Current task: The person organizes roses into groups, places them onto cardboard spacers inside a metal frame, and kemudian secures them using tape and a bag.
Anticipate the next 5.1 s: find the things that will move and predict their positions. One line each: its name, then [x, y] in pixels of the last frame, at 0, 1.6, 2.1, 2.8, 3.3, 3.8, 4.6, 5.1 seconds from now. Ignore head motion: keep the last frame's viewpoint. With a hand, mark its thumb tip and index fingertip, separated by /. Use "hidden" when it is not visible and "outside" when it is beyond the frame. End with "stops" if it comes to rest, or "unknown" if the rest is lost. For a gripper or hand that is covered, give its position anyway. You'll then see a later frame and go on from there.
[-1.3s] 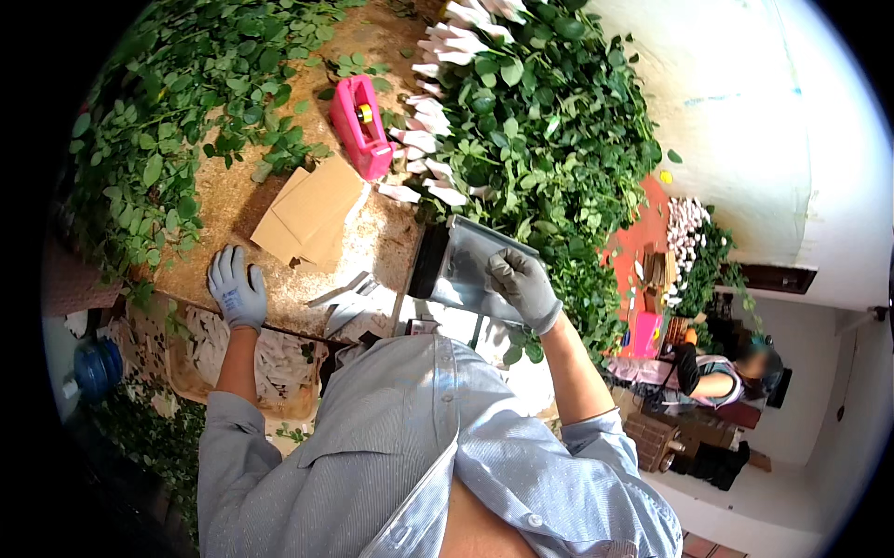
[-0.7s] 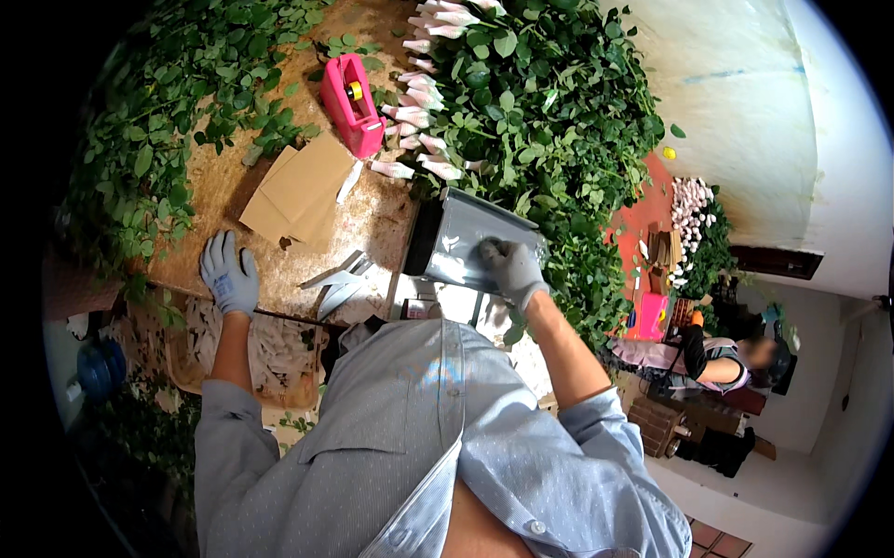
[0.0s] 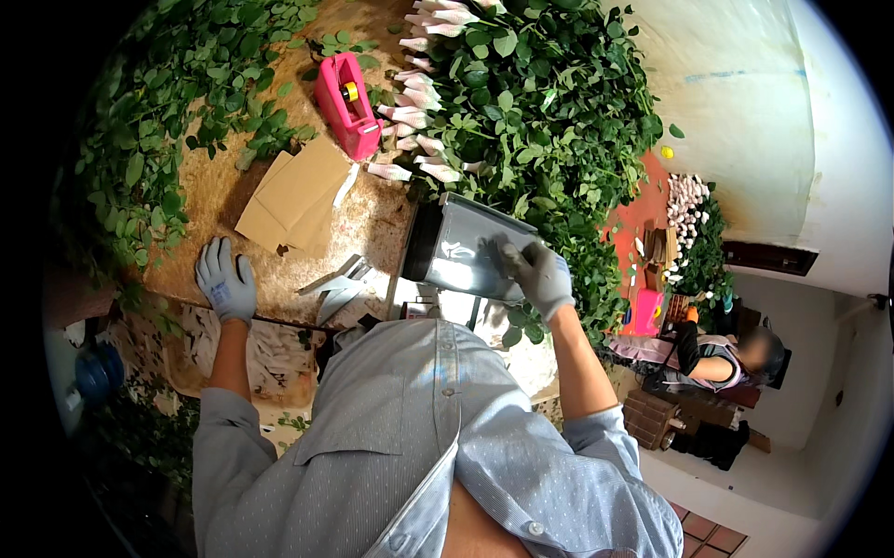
strip of clear tape: hidden hidden hidden [344, 141] [330, 142] [403, 164] [544, 221] [493, 253]
left hand: [240, 257]/[224, 238] [216, 241]/[201, 227] [367, 114]/[360, 117] [331, 120]/[347, 131] [320, 122]/[327, 131] [335, 121]/[340, 127] [519, 197]/[514, 199] [486, 211]/[473, 188]
right hand: [504, 252]/[518, 265] [405, 165]/[412, 176] [422, 221]/[422, 226] [417, 226]/[408, 224] [415, 236]/[411, 231] [414, 240]/[408, 227] [593, 256]/[576, 268] [526, 305]/[505, 318]

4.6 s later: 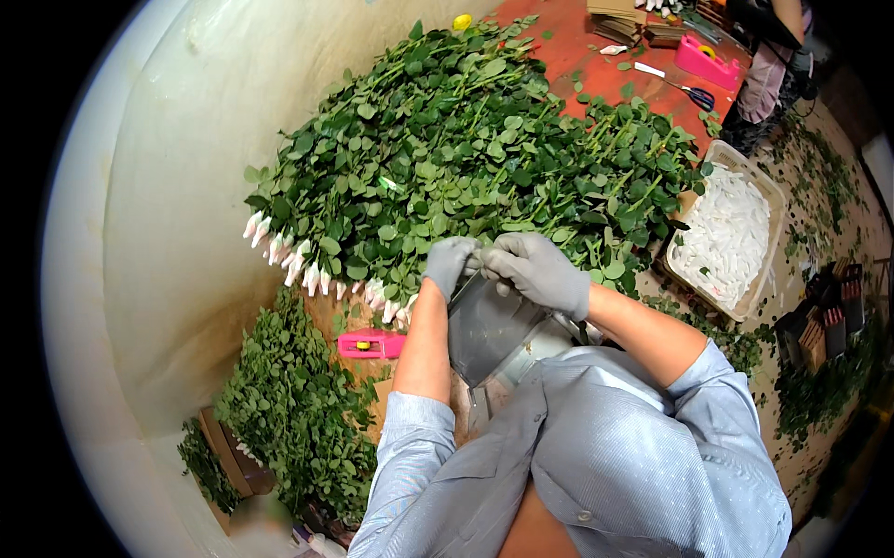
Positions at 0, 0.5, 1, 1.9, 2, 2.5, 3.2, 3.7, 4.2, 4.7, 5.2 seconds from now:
clear plastic wrapping sheet: [494, 324] [501, 324] [500, 325] [503, 325] [502, 325] [505, 318] [507, 308] [524, 289] [531, 285] [517, 303] [508, 318]
strip of clear tape: [476, 257] [516, 290] [517, 287] hidden hidden hidden hidden hidden hidden hidden hidden
left hand: [473, 244]/[478, 246] [496, 259]/[476, 259] [487, 244]/[473, 243] [507, 358]/[493, 323] [508, 355]/[493, 324] [515, 361]/[499, 322] [519, 350]/[499, 317] [528, 343]/[508, 307] [528, 338]/[509, 303] [524, 349]/[500, 317] [458, 355]/[441, 347]
right hand: [485, 259]/[496, 280] [539, 321]/[549, 340] [549, 328]/[556, 345] [552, 317]/[553, 317] [552, 318]/[556, 315] [580, 317]/[582, 315] [580, 305]/[588, 300] [591, 280]/[599, 268] [591, 277]/[598, 262] [578, 291]/[565, 291] [569, 274]/[559, 268]

